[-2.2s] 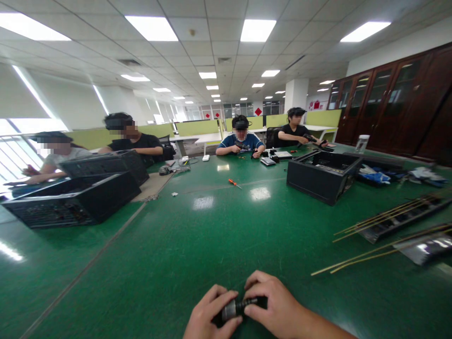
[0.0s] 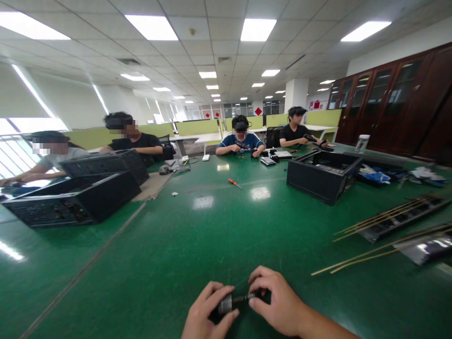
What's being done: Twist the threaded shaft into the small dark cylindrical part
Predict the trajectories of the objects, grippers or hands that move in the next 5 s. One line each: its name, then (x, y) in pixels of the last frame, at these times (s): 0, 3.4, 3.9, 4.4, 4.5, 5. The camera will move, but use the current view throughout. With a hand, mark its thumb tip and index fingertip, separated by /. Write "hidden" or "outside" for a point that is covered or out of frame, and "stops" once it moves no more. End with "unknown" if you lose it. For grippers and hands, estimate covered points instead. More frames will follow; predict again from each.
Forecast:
dark cylindrical part with silver band: (223, 306) hidden hidden (220, 303) (224, 305) (229, 314)
black threaded shaft: (247, 297) hidden hidden (230, 296) (244, 295) (250, 303)
right hand: (254, 305)/(248, 302) outside/(232, 324) outside/(231, 325) (244, 329)/(239, 281) (245, 325)/(240, 289) (245, 316)/(241, 311)

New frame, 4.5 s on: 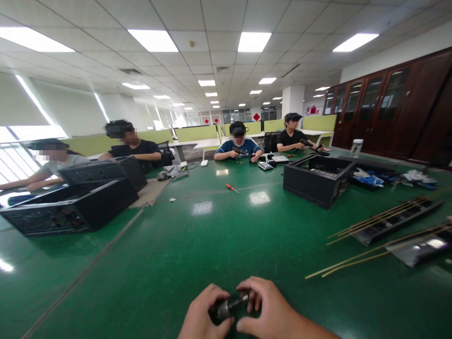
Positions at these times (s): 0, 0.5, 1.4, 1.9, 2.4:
dark cylindrical part with silver band: (220, 312) (224, 321) hidden hidden (226, 320)
black threaded shaft: (239, 301) (246, 309) (250, 310) (250, 307) (250, 313)
left hand: (224, 318)/(231, 308) (234, 323)/(238, 306) unknown
right hand: (241, 333)/(236, 295) (240, 323)/(237, 318) (243, 322)/(240, 319) (242, 319)/(238, 314) (245, 325)/(240, 321)

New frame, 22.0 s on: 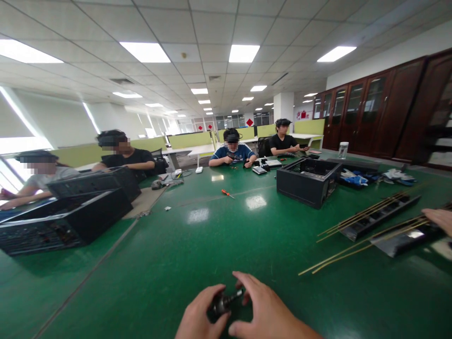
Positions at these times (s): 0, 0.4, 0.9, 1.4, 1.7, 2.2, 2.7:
dark cylindrical part with silver band: (217, 308) (227, 317) (229, 317) (230, 317) (230, 317) (230, 317) (227, 314)
black threaded shaft: (234, 297) (247, 307) (249, 308) (250, 311) (250, 310) (250, 310) (247, 305)
left hand: (218, 314)/(223, 292) (236, 321)/(239, 306) (240, 322)/(240, 309) (241, 326)/(241, 310) (242, 325)/(242, 310) (241, 324)/(241, 310) (238, 318)/(238, 302)
right hand: outside/(232, 276) (244, 317)/(237, 314) (246, 320)/(240, 315) (247, 321)/(242, 317) (248, 321)/(243, 316) (248, 321)/(243, 316) (248, 315)/(242, 311)

